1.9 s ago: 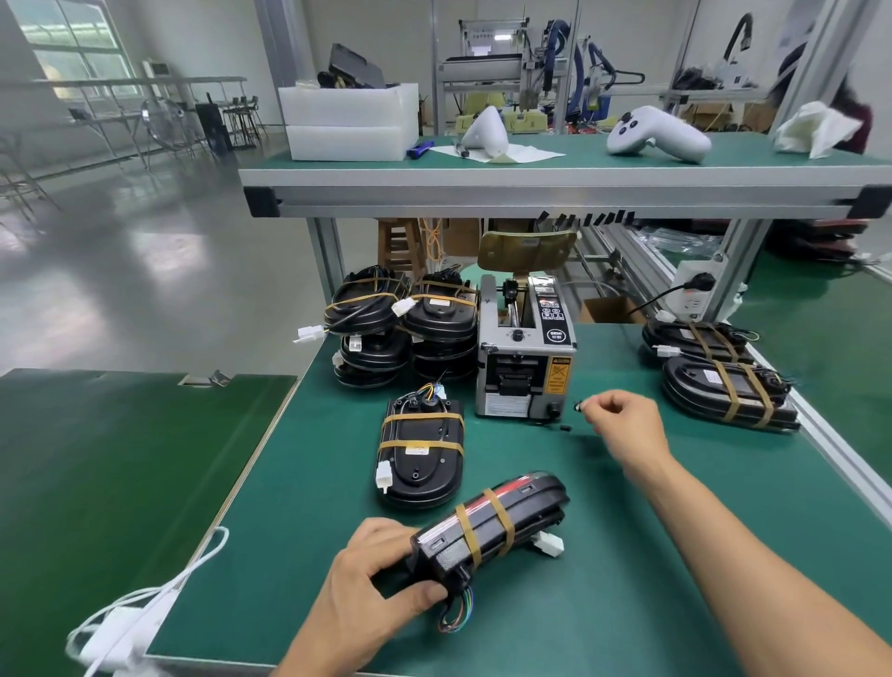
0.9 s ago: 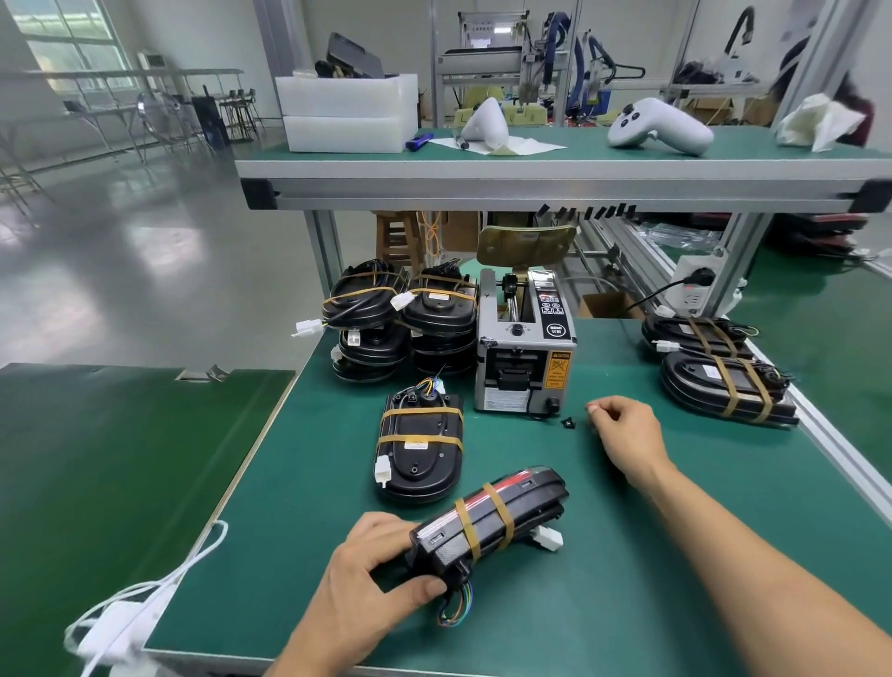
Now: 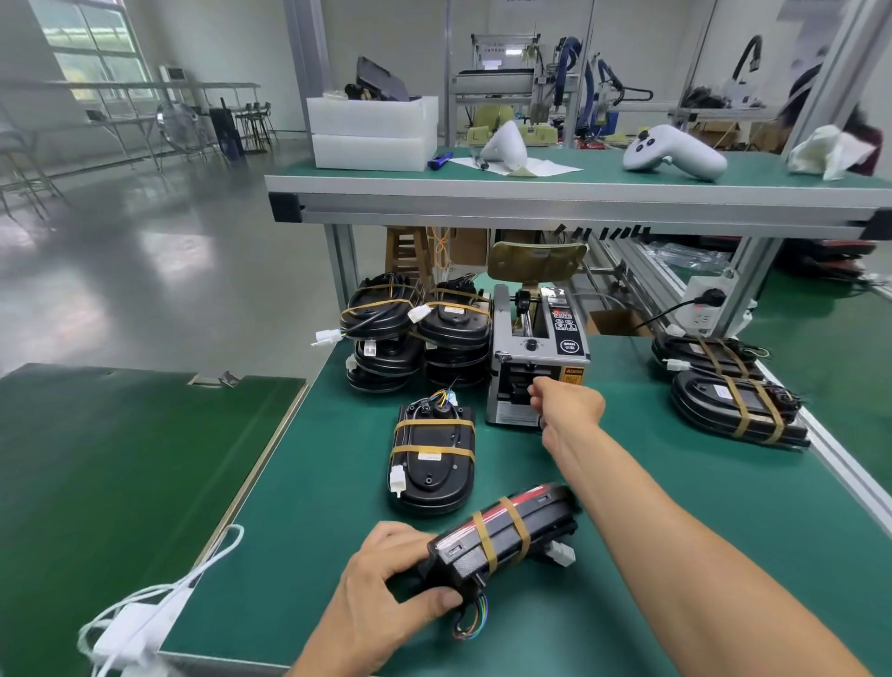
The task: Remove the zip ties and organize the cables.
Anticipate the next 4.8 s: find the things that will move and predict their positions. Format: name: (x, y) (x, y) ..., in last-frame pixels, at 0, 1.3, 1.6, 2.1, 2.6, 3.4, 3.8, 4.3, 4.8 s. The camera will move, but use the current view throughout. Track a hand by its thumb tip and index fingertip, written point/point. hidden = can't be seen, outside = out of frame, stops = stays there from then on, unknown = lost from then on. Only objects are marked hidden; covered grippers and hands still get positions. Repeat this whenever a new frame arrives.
black oval lamp unit with red stripe, rubber bands and cable: (503, 535) (485, 547) (487, 545) (486, 549) (490, 540) (493, 538) (494, 536) (494, 539) (495, 544)
right hand: (536, 388)/(535, 387) (486, 510)/(490, 518) (462, 548)/(463, 559) (465, 545)/(466, 562) (463, 548)/(463, 559) (461, 549)/(466, 549) (460, 550)/(467, 571) (479, 542)/(481, 536) (441, 556)/(486, 520)

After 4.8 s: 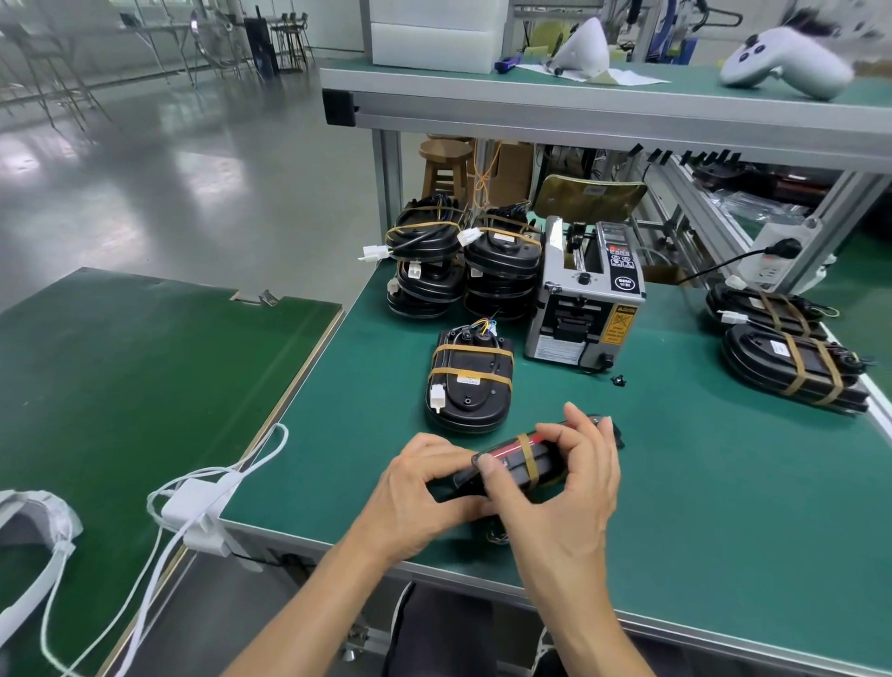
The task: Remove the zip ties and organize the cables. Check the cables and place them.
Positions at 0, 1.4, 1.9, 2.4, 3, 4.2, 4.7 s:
right hand: (482, 464)/(529, 437) (578, 314)/(590, 320) (581, 341)/(587, 347) (598, 432)/(597, 441) (595, 435)/(595, 441) (597, 424)/(602, 423) (587, 423)/(613, 398)

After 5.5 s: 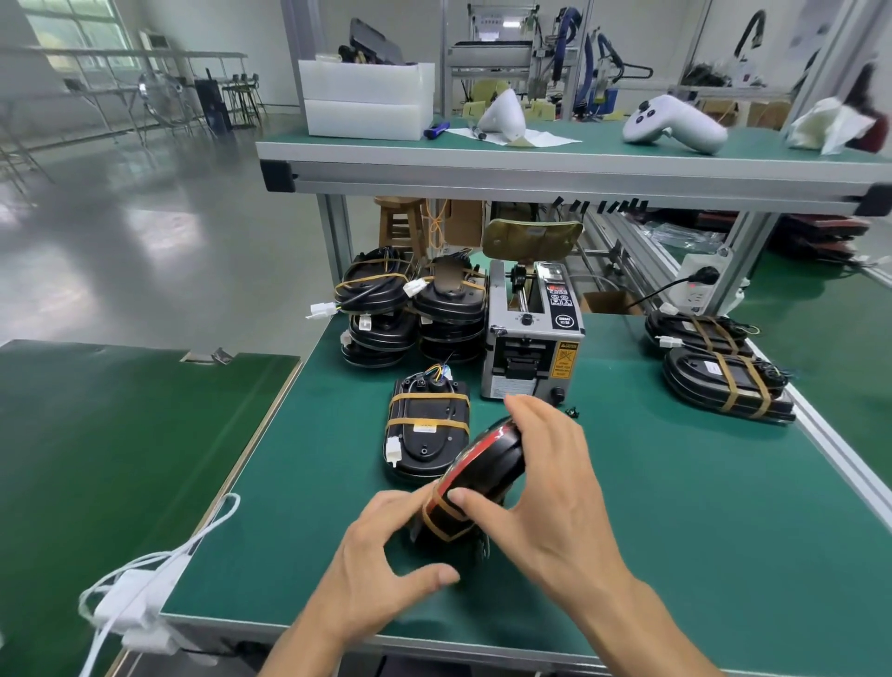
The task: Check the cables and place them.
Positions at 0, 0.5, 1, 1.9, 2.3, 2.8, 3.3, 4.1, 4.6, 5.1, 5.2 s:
black oval lamp unit with red stripe, rubber bands and cable: (474, 479) (459, 492) (456, 485) (460, 487) stops
left hand: (456, 569)/(443, 481) (452, 566)/(446, 504) (450, 562)/(445, 515) stops
right hand: (457, 497)/(507, 399) (437, 526)/(459, 424) (552, 368)/(539, 371) (528, 360)/(521, 360) (521, 402)/(517, 408) (480, 408)/(491, 425) (479, 426)/(485, 438) (482, 435)/(486, 445) (487, 433)/(490, 434) (489, 418)/(481, 411) (477, 431)/(480, 412)

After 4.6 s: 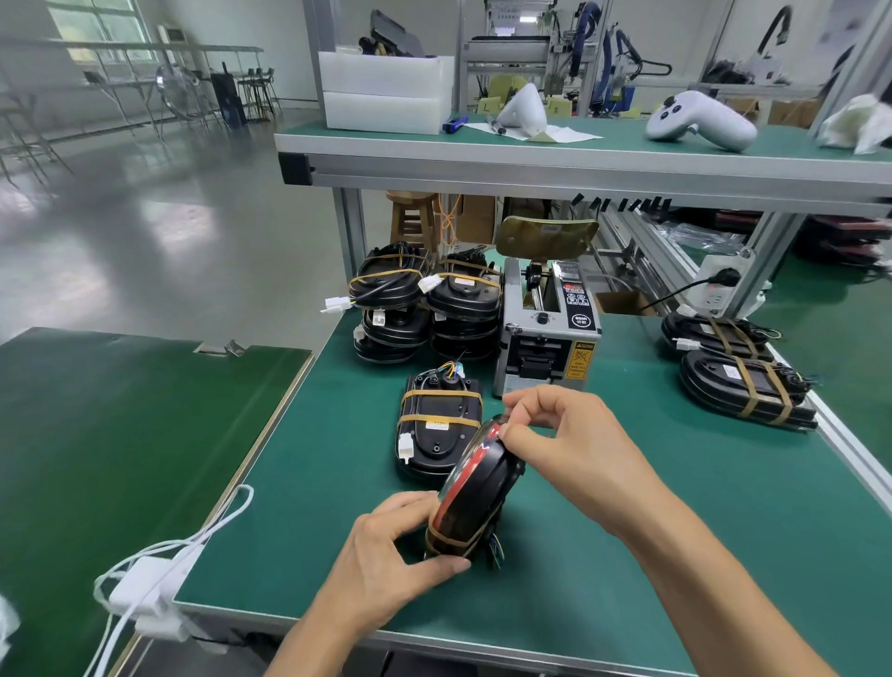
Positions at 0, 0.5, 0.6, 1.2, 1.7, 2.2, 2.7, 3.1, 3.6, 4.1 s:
left hand: (464, 560)/(460, 516) (465, 562)/(460, 520) (464, 563)/(462, 517) (460, 563)/(459, 504) (443, 566)/(445, 474) (438, 538)/(458, 506) (455, 587)/(471, 516) stops
right hand: (504, 432)/(506, 434) (505, 418)/(497, 409) (493, 430)/(496, 411) (452, 495)/(485, 399) (443, 571)/(461, 474) (420, 603)/(432, 521) (562, 368)/(551, 366) (548, 366)/(541, 372) (544, 356)/(541, 357) (533, 406)/(536, 413)

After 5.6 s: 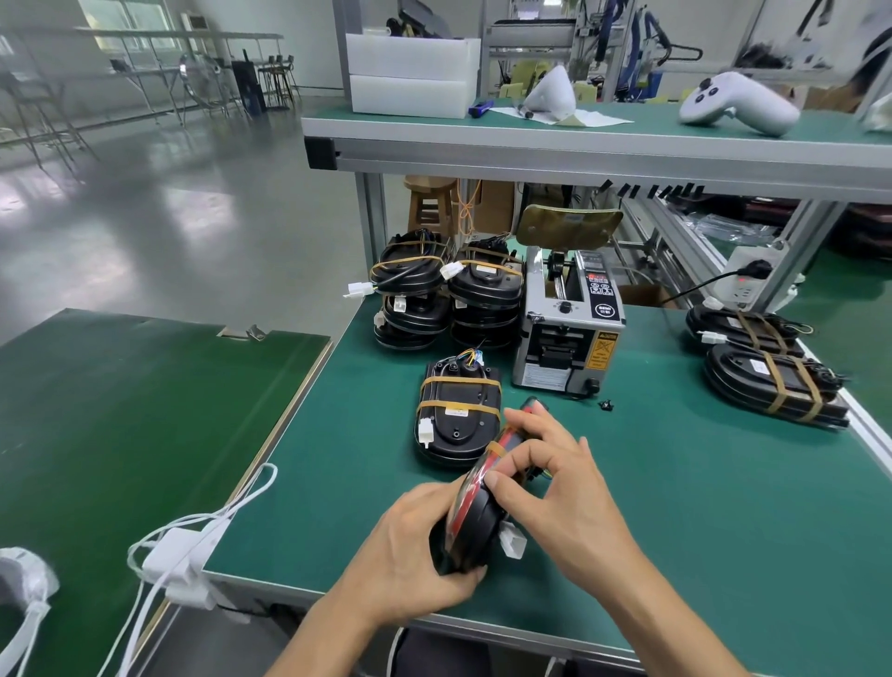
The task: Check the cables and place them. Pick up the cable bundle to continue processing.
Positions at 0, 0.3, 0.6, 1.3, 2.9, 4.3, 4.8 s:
right hand: (490, 480)/(495, 474) (492, 481)/(500, 492) (492, 476)/(493, 475) (493, 476)/(503, 473) (576, 357)/(564, 363) (556, 343)/(573, 350) (553, 392)/(561, 401)

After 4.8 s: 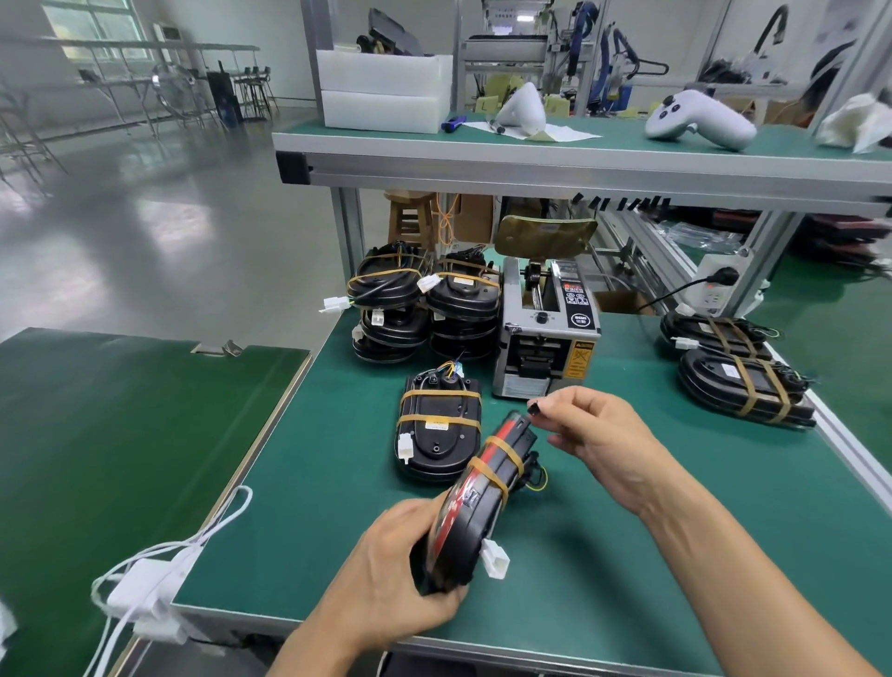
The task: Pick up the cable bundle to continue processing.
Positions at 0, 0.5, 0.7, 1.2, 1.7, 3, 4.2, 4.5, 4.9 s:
black oval lamp unit with red stripe, rubber bands and cable: (479, 500) (481, 498) (480, 497) (480, 498) (479, 498) (478, 501) (460, 529) (455, 524) (454, 507)
left hand: (455, 582)/(472, 517) (457, 583)/(473, 519) (456, 584)/(471, 518) (457, 584)/(472, 516) (457, 584)/(473, 515) (457, 585)/(474, 515) (458, 594)/(434, 511) (456, 597)/(432, 505) (464, 591)/(444, 499)
right hand: (531, 404)/(539, 413) (528, 422)/(528, 431) (527, 424)/(527, 433) (526, 423)/(527, 430) (527, 426)/(527, 430) (505, 433)/(510, 422) (444, 525)/(477, 428) (439, 529)/(474, 426) (504, 455)/(510, 410)

